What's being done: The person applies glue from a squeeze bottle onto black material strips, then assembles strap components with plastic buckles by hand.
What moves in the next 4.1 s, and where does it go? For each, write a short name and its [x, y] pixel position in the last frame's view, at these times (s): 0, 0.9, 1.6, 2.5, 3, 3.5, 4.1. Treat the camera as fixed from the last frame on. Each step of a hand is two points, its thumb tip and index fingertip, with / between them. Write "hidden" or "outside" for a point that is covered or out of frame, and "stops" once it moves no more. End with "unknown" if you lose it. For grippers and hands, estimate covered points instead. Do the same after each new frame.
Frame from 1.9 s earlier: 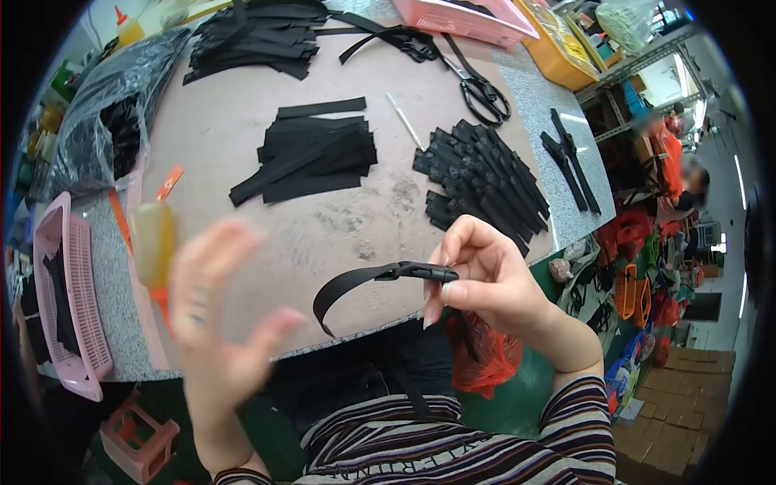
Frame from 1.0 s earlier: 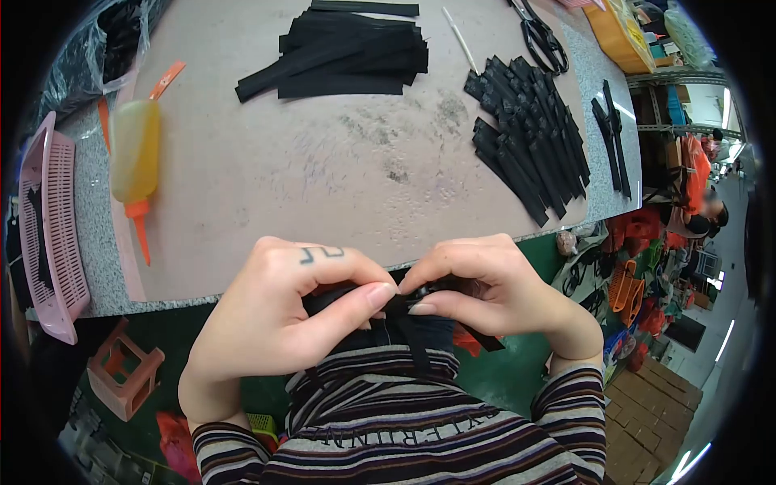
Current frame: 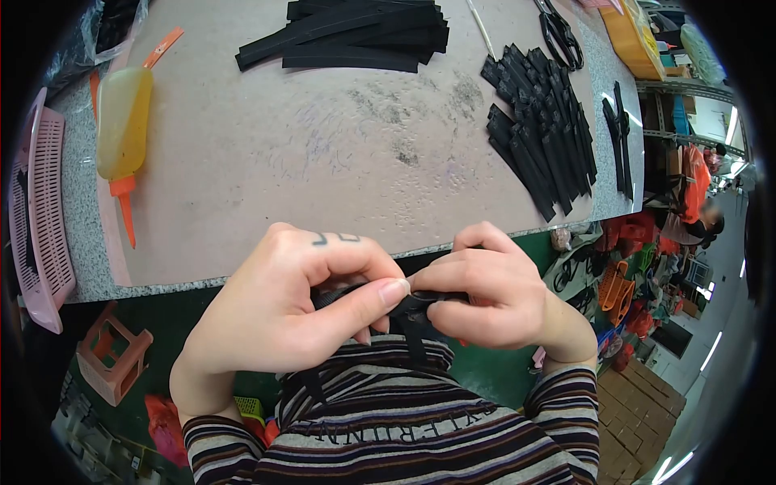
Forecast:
black strap with buckle: [412, 306] [400, 296] [349, 267] outside stops
black strap with plastic loop: outside outside outside [540, 2] [544, 30] [477, 70] [457, 106]
left hand: [394, 284]/[393, 298] [393, 273]/[387, 286] [359, 256]/[355, 267] [463, 104]/[492, 74] [585, 33]/[568, 15] [568, 44]/[547, 84] [564, 58]/[548, 114]
right hand: [437, 305]/[430, 310] [409, 311]/[405, 303] [404, 298]/[379, 273] [561, 24]/[569, 21] [645, 83]/[616, 50] [603, 145]/[563, 121] [601, 177]/[564, 151]

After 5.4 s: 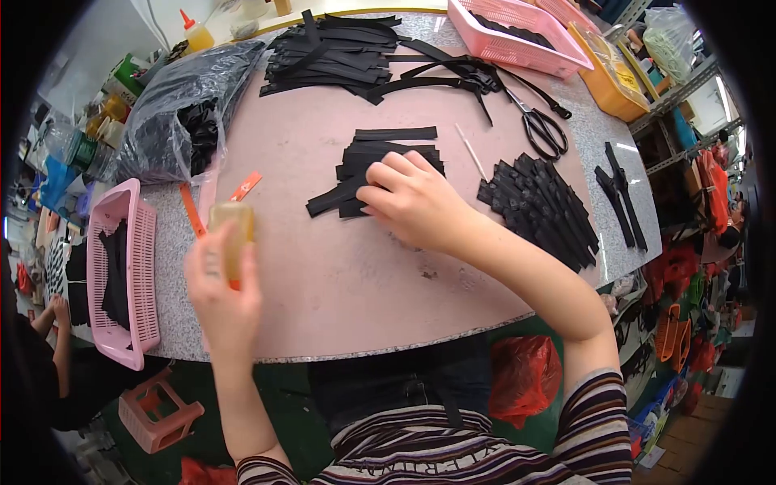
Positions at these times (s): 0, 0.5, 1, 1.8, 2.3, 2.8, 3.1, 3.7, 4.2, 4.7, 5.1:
glue squeeze bottle with orange nozzle: [232, 236] [254, 243] [260, 299] [258, 304] [208, 301] [244, 295] [233, 314] [222, 318] [318, 318] [316, 321] [305, 312]
black fabric strip: hidden [381, 275] [392, 284] [391, 283] [500, 235] [590, 208] stops
bunch of black fabric strips: hidden hidden hidden hidden hidden hidden [408, 261] [424, 271] stops
left hand: [237, 246]/[227, 224] [255, 240]/[255, 223] [268, 309]/[251, 264] [247, 313]/[242, 270] [184, 312]/[209, 268] [211, 309]/[237, 256] [204, 328]/[229, 279] [191, 334]/[219, 282] [330, 332]/[306, 279] [330, 334]/[308, 281] [269, 315]/[317, 278]
right hand: [377, 212]/[371, 197] [376, 305]/[371, 284] [385, 329]/[370, 294] [382, 317]/[371, 293] [507, 236]/[509, 228] [405, 216]/[392, 194] [394, 296]/[382, 251] [413, 267]/[408, 255] [424, 337]/[418, 316] [426, 336]/[416, 317] [428, 326]/[429, 308]

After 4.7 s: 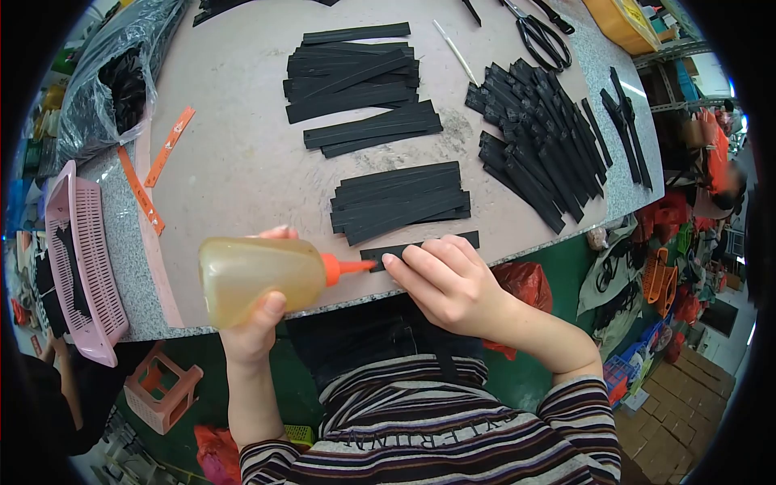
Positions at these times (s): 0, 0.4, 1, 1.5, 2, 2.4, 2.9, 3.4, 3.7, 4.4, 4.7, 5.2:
glue squeeze bottle with orange nozzle: [267, 279] [253, 270] [259, 267] [224, 276] [268, 271] [176, 276] [173, 272] [195, 270] [228, 270] [246, 275] [185, 281] [283, 253]
black fabric strip: hidden hidden [399, 258] [424, 252] [419, 250] [438, 234] hidden hidden hidden hidden hidden hidden
black fabric strip: hidden hidden hidden hidden hidden hidden hidden hidden [416, 243] [413, 241] [411, 243] [557, 228]
left hand: [280, 297]/[251, 228] [204, 284]/[260, 222] [201, 275]/[261, 226] [198, 301]/[210, 222] [272, 288]/[252, 222] [159, 298]/[172, 229] [146, 289]/[163, 224] [166, 293]/[180, 224] [216, 288]/[212, 218] [242, 291]/[233, 227] [152, 313]/[174, 236] [227, 258]/[299, 208]
right hand: [409, 280]/[394, 258] [410, 269]/[410, 247] [414, 274]/[418, 264] [492, 219]/[492, 201] [409, 284]/[394, 264] [422, 266]/[428, 244] [499, 222]/[510, 220] [386, 272]/[372, 211] [395, 298]/[384, 246] [404, 270]/[395, 248] [410, 260]/[403, 239] [536, 226]/[542, 205]

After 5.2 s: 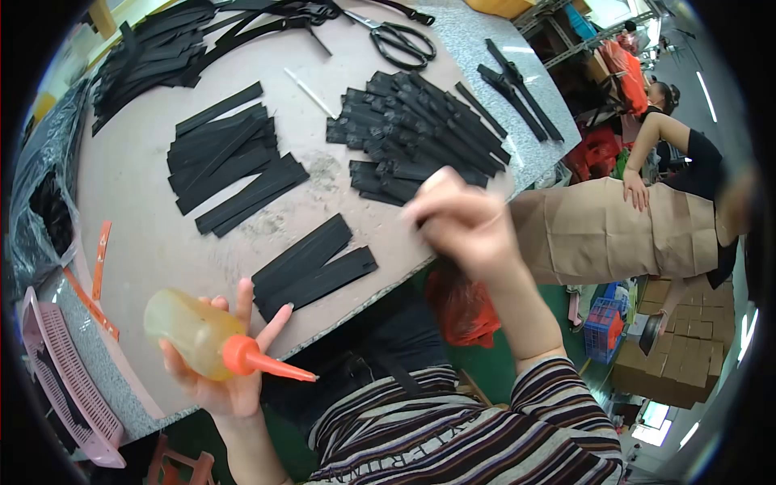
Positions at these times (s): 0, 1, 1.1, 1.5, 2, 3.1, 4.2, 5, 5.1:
glue squeeze bottle with orange nozzle: [198, 335] [175, 351] [182, 358] [124, 379] [162, 333] [183, 342] [141, 345] [187, 351] [169, 363]
black fabric strip: [323, 280] [308, 286] [309, 286] [299, 278] [314, 285] hidden hidden hidden hidden
black fabric strip: hidden hidden hidden hidden hidden [315, 283] [445, 183] hidden hidden
left hand: [161, 350]/[195, 296] [178, 365]/[155, 315] [179, 369]/[156, 318] [108, 409]/[104, 345] [135, 356]/[151, 294] [185, 355]/[160, 302] [117, 372]/[125, 310] [189, 369]/[161, 313] [163, 391]/[146, 321]
right hand: [414, 236]/[411, 215] [312, 326]/[284, 306] [313, 324]/[285, 305] [315, 297]/[296, 278] [312, 295]/[306, 278] [321, 315]/[299, 296] [425, 180]/[431, 172] [331, 310]/[311, 292] [328, 301]/[312, 284]

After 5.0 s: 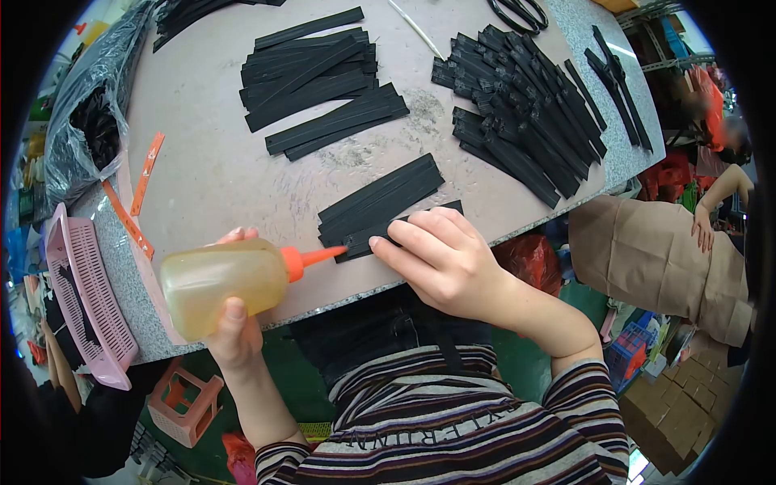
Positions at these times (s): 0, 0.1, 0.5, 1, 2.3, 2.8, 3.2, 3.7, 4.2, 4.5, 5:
glue squeeze bottle with orange nozzle: [228, 284] [204, 295] [211, 278] [177, 292] [233, 276] [171, 276] [230, 233] [275, 190] [214, 200] [150, 253] [161, 267]
black fabric strip: hidden hidden hidden hidden [399, 234] [400, 232] [396, 237] [387, 255] [590, 119] hidden hidden
left hand: [226, 306]/[205, 237] [190, 328]/[186, 244] [201, 300]/[187, 226] [155, 325]/[154, 245] [249, 296]/[221, 230] [129, 305]/[162, 229] [173, 241]/[239, 189] [212, 189]/[290, 160] [172, 204]/[221, 158] [129, 264]/[153, 212] [143, 294]/[156, 233]
right hand: [404, 265]/[389, 241] [403, 254]/[392, 232] [400, 245]/[399, 225] [401, 241]/[400, 223] [400, 269]/[381, 242] [413, 244]/[410, 225] [412, 248]/[405, 228] [418, 266]/[414, 257] [613, 126]/[611, 117] [628, 115]/[671, 98] [579, 75]/[676, 71]

